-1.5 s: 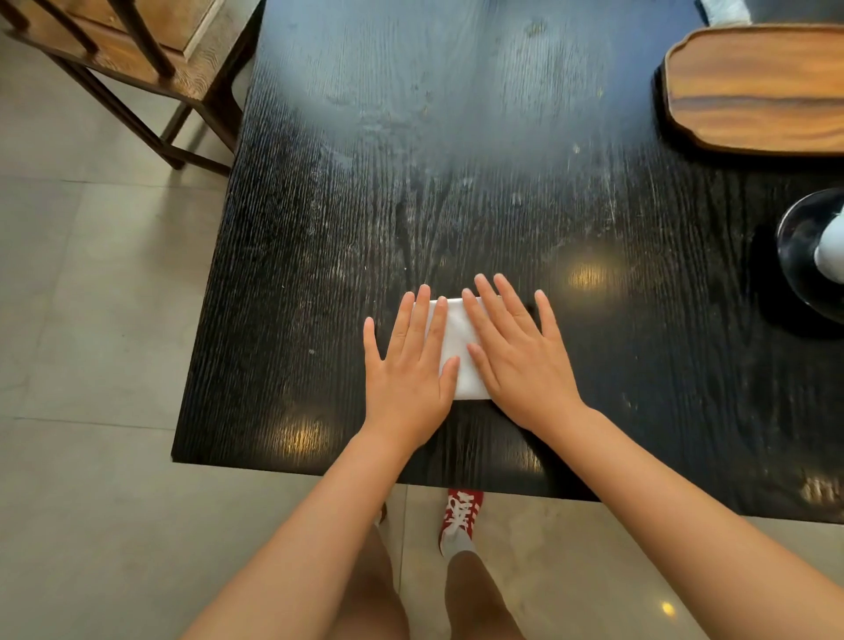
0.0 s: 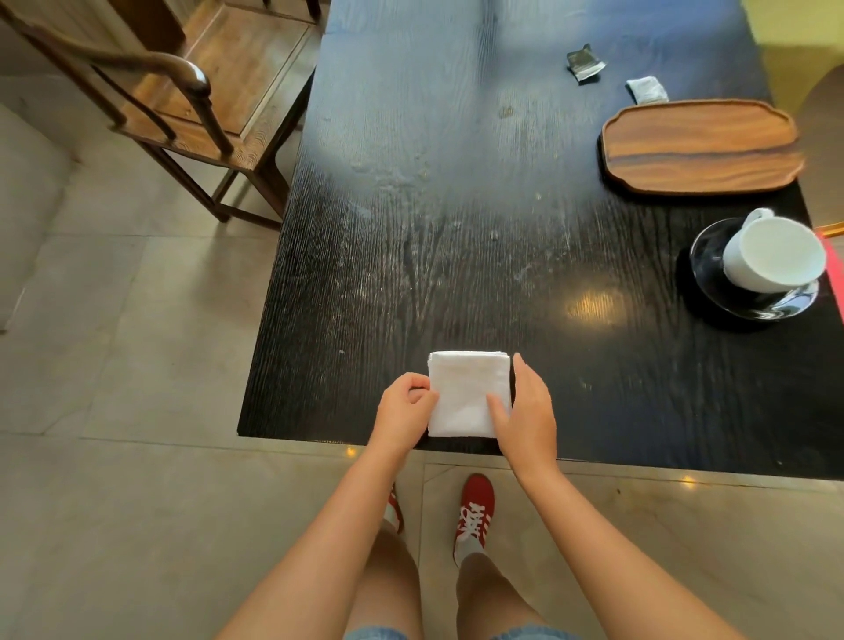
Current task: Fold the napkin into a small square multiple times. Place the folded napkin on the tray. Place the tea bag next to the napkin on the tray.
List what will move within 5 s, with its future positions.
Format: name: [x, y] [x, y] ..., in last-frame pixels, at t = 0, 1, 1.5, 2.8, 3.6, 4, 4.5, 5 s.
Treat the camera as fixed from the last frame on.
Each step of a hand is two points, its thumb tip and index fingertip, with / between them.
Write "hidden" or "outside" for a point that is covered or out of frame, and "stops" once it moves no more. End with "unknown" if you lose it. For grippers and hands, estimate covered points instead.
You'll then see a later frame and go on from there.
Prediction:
white folded napkin: [468, 393] [530, 389] [562, 348] [681, 133] [666, 142] [680, 137] [674, 144] [673, 143]
left hand: [432, 393]/[437, 386] [483, 382]/[485, 367] [514, 353]/[518, 335] [641, 142]/[634, 130] [624, 148]/[621, 140] [662, 157]/[660, 109] [660, 165]/[657, 123] [580, 53]/[570, 47]
right hand: [492, 391]/[519, 355] [570, 387]/[577, 381] [601, 353]/[603, 335] [715, 134]/[708, 130] [700, 139]/[702, 133] [688, 149]/[697, 104] [679, 158]/[682, 119] [651, 86]/[665, 88]

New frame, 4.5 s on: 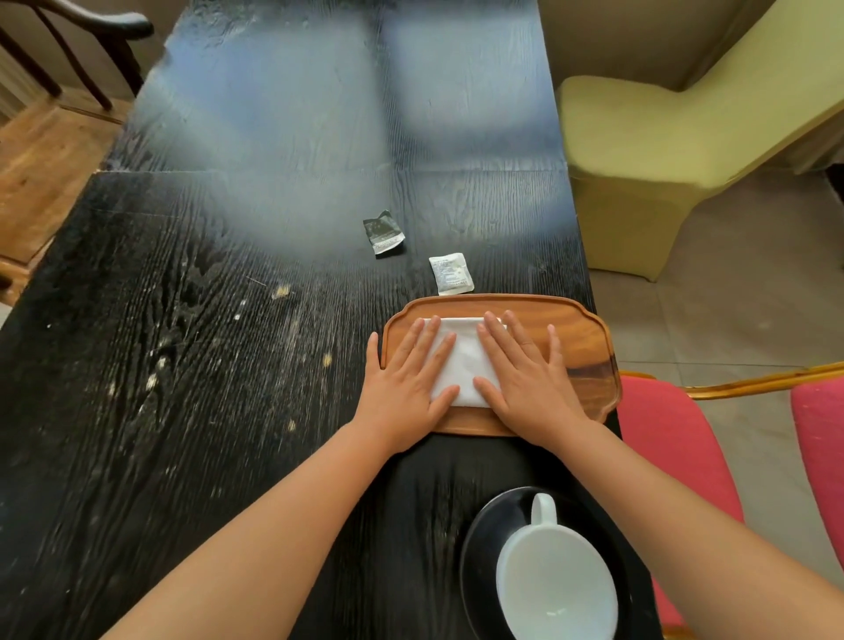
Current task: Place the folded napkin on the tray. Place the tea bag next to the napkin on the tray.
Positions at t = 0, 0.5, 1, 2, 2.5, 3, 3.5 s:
dark green tea packet: [384, 234] [384, 234] [383, 243] [415, 352] [498, 344] [594, 334] [559, 351]
left hand: [453, 383]/[448, 328] [361, 231]/[357, 218] [372, 237]/[366, 231] [401, 342]/[422, 338] [485, 366]/[480, 350] [563, 358]/[569, 345] [597, 426]/[585, 352]
right hand: [476, 375]/[481, 322] [453, 270]/[477, 267] [465, 265]/[463, 262] [430, 310]/[413, 296] [514, 340]/[517, 339] [606, 323]/[617, 325] [563, 347]/[569, 347]

